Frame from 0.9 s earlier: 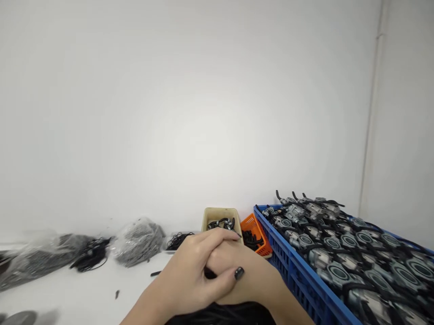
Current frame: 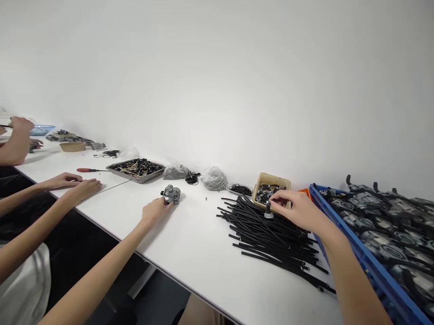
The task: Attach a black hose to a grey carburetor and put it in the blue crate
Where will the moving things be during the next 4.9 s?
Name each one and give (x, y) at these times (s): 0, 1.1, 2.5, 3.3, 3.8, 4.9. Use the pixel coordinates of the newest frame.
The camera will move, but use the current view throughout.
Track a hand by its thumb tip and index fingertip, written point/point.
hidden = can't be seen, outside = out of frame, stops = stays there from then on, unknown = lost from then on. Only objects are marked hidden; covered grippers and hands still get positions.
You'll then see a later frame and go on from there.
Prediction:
grey carburetor: (172, 194) (224, 236) (242, 226) stops
metal cap with black elbow: (269, 211) (262, 201) (247, 205) (248, 205) (246, 204) (244, 204)
left hand: (174, 202)/(165, 207) (233, 244)/(224, 227) (246, 219)/(241, 216) stops
right hand: (271, 203)/(270, 208) (266, 195)/(263, 197) (247, 206)/(243, 205) (248, 205)/(244, 206) stops

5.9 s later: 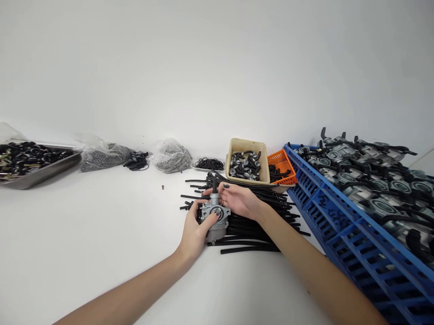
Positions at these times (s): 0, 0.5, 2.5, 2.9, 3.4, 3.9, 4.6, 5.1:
grey carburetor: (215, 221) (216, 221) hidden (198, 194) (191, 195) (192, 196) (189, 196) (187, 196)
metal cap with black elbow: (215, 189) (218, 189) hidden (186, 169) (176, 171) (177, 171) (175, 170) (172, 171)
black rubber hose: hidden hidden (234, 182) (234, 175) (242, 164) (248, 162) (239, 182) (236, 186)
right hand: (222, 189)/(218, 191) (216, 197)/(207, 194) (234, 180)/(234, 181) (234, 179)/(236, 181) (235, 157)/(236, 162) (228, 165)/(233, 165) (204, 193)/(207, 195) (204, 194)/(212, 199)

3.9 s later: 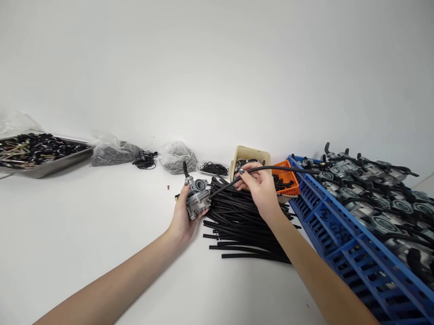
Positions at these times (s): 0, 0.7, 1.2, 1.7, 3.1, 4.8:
metal cap with black elbow: (186, 172) (184, 172) (182, 172) hidden (190, 168) (202, 173)
black rubber hose: (255, 170) (245, 188) (243, 191) (241, 202) (214, 197) (184, 191)
right hand: (236, 171)/(241, 171) (211, 196)/(213, 198) (212, 197)/(218, 203) (206, 204)/(213, 209) (205, 207)/(211, 195) (213, 211)/(214, 171)

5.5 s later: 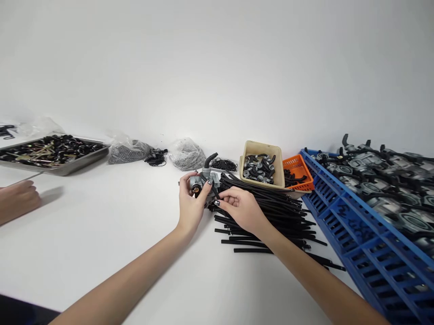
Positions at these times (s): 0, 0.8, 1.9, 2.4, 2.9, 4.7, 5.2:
grey carburetor: (205, 188) (210, 189) (213, 192) (213, 197) (223, 216) hidden outside
metal cap with black elbow: (208, 164) (211, 164) (215, 170) (214, 166) (233, 185) hidden hidden
black rubber hose: (216, 191) (223, 190) (224, 187) (220, 208) (222, 229) hidden hidden
left hand: (208, 181)/(197, 174) (212, 181)/(203, 176) (215, 187)/(209, 179) (206, 179)/(222, 183) (215, 189)/(235, 197) unknown
right hand: (219, 202)/(217, 200) (224, 195)/(230, 195) (220, 198)/(222, 180) (235, 175)/(228, 169) (233, 181)/(228, 181) unknown

